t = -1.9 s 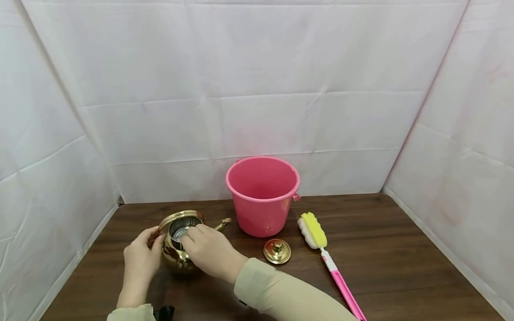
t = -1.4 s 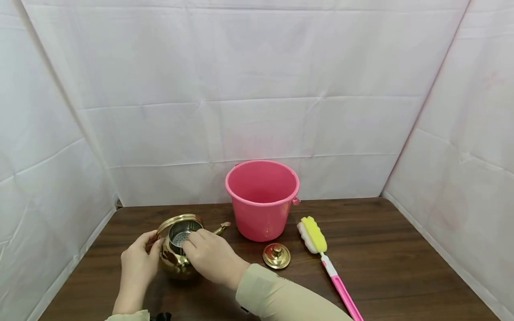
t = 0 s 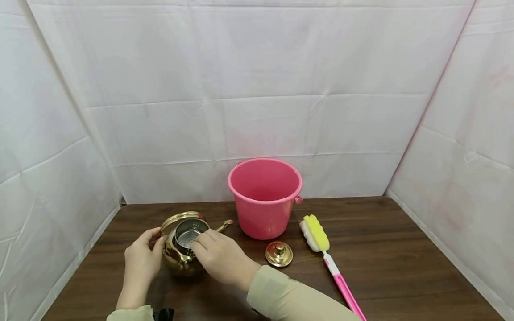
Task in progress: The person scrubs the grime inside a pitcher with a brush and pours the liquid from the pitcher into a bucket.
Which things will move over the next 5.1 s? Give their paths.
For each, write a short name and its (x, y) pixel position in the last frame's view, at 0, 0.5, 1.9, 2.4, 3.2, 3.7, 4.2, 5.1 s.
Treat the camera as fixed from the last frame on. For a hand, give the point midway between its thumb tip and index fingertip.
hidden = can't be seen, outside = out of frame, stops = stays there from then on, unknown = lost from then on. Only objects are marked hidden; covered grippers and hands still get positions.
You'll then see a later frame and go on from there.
round metal tea strainer: (191, 235) (193, 236) (206, 235) (215, 234) (227, 235) (235, 237) (239, 240) (242, 241)
right hand: (199, 241) (202, 244) (213, 242) (222, 242) (234, 245) (241, 247) (244, 248) (246, 249)

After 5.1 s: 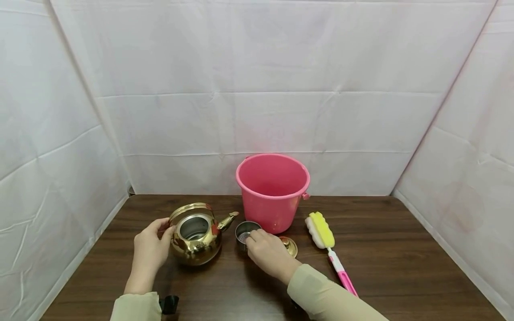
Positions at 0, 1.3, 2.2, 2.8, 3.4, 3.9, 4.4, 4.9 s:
right hand: (252, 242) (252, 243) (251, 246) (252, 243) (252, 243) (254, 242) (258, 240) (265, 238)

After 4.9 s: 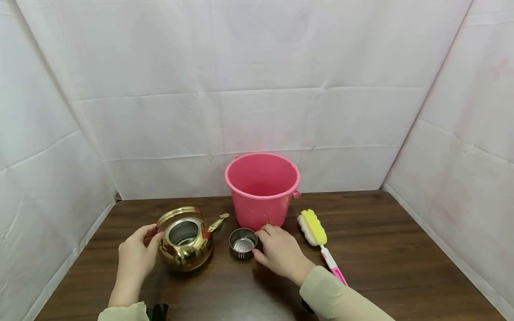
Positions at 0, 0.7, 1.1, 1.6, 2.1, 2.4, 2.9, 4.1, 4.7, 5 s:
right hand: (257, 239) (265, 239) (270, 239) (275, 242) (281, 242) (284, 243) (291, 243) (318, 250) (333, 265) (334, 266)

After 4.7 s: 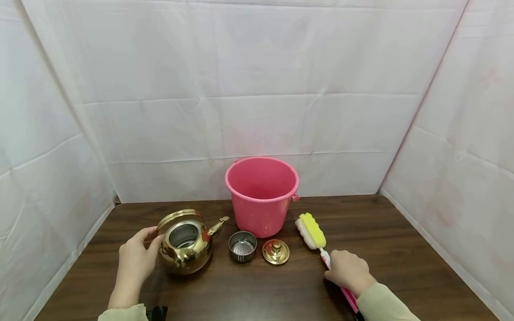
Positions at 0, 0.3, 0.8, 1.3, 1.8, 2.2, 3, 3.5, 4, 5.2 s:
yellow sponge brush with pink handle: (328, 262) (328, 262) (330, 252) (329, 242) (329, 236) (324, 233) (313, 233) (305, 235) (300, 238) (270, 244)
right hand: (332, 268) (333, 269) (333, 260) (332, 251) (328, 242) (323, 239) (311, 239) (305, 242) (299, 244) (277, 251)

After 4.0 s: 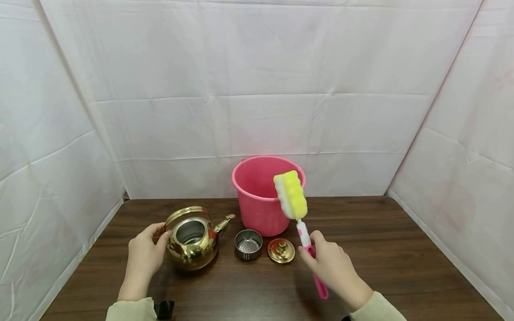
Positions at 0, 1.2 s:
yellow sponge brush with pink handle: (305, 237) (276, 243)
right hand: (305, 244) (283, 250)

